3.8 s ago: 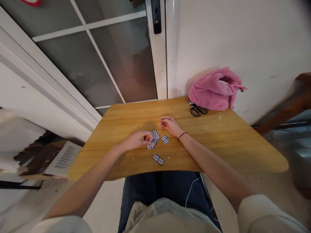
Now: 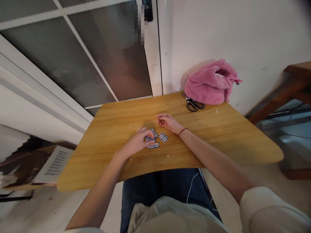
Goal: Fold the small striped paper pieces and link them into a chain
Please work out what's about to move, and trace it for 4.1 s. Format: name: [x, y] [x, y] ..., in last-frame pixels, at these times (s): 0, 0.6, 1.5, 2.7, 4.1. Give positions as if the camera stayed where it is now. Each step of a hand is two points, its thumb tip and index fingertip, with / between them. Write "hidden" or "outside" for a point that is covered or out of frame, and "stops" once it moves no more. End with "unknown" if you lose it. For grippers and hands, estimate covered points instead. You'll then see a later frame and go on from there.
bunch of striped paper pieces: [152, 135] [152, 135] [152, 135] [160, 134] [151, 119]
left hand: [154, 140]/[153, 138] [151, 135]/[150, 137] [151, 132]/[149, 133] [162, 135]/[160, 131] [151, 125]/[148, 114]
right hand: [160, 119]/[157, 117] [159, 119]/[157, 117] [159, 119]/[157, 117] [160, 118]/[158, 117] [153, 120]/[153, 111]

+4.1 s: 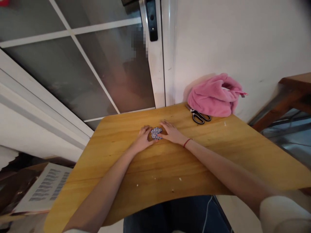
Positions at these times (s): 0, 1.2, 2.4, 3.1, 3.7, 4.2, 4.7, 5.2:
bunch of striped paper pieces: [156, 133] [158, 140] [159, 142] [158, 136] [159, 138] [158, 138] [157, 139] [151, 134]
left hand: [156, 140]/[153, 128] [156, 143]/[154, 135] [156, 144]/[156, 136] [156, 139]/[155, 133] [157, 140]/[157, 136] [157, 140]/[157, 137] [158, 141]/[158, 138] [152, 135]/[152, 135]
right hand: [159, 135]/[158, 125] [165, 132]/[162, 128] [159, 148]/[157, 135] [161, 139]/[159, 134] [161, 140]/[159, 134] [162, 139]/[159, 135] [162, 140]/[157, 133] [161, 146]/[156, 137]

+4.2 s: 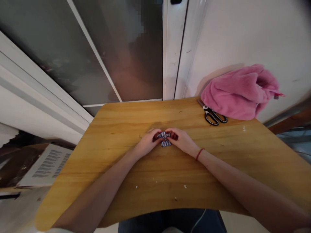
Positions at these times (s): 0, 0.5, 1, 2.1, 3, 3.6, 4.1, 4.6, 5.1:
bunch of striped paper pieces: [164, 135] [162, 136] [155, 130] [161, 135] [163, 135] stops
left hand: [162, 138]/[163, 134] [163, 139]/[163, 136] [157, 132]/[157, 131] [162, 137]/[164, 137] stops
right hand: [169, 138]/[165, 133] [168, 139]/[164, 130] [166, 145]/[161, 134] [166, 140]/[164, 128] [167, 139]/[164, 131] [168, 138]/[165, 132] [167, 137]/[164, 134] [170, 134]/[169, 134] [169, 133]/[168, 134]

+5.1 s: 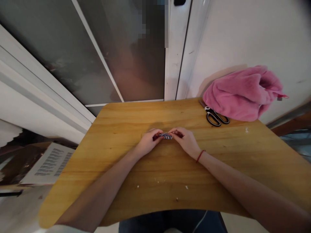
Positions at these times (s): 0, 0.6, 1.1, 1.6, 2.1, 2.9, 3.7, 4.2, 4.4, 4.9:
right hand: [171, 134]/[170, 134] [170, 138]/[171, 136] stops

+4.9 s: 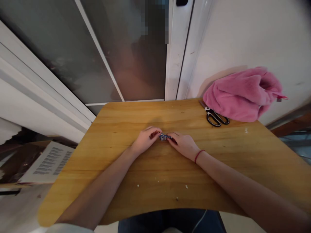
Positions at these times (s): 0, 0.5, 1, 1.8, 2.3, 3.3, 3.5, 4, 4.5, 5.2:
bunch of striped paper pieces: [164, 137] [164, 137] [164, 137] [166, 137] [165, 136] [165, 138] [165, 137] [166, 134] [164, 134] [169, 133]
left hand: [160, 134]/[162, 134] [159, 135]/[159, 136] [158, 137]/[159, 137] [162, 137]/[164, 136] [164, 139]/[163, 136] [164, 140]/[165, 138] [163, 140]/[165, 137] [165, 137]/[165, 132] [164, 131]/[166, 126] [166, 131]/[170, 126]

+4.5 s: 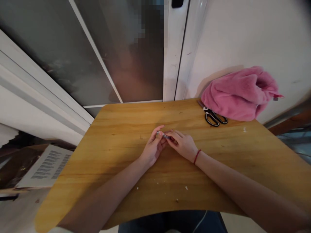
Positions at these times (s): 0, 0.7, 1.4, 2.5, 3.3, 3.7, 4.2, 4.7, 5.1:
left hand: [163, 132]/[165, 127] [165, 132]/[168, 127] [163, 131]/[166, 127] [162, 130]/[165, 126] [163, 131]/[164, 127] [155, 127]/[156, 123] [163, 131]/[164, 127] [165, 133]/[165, 127] [160, 130]/[161, 125]
right hand: [168, 139]/[166, 135] [167, 137]/[167, 133] [169, 137]/[162, 130] [168, 135]/[164, 125] stops

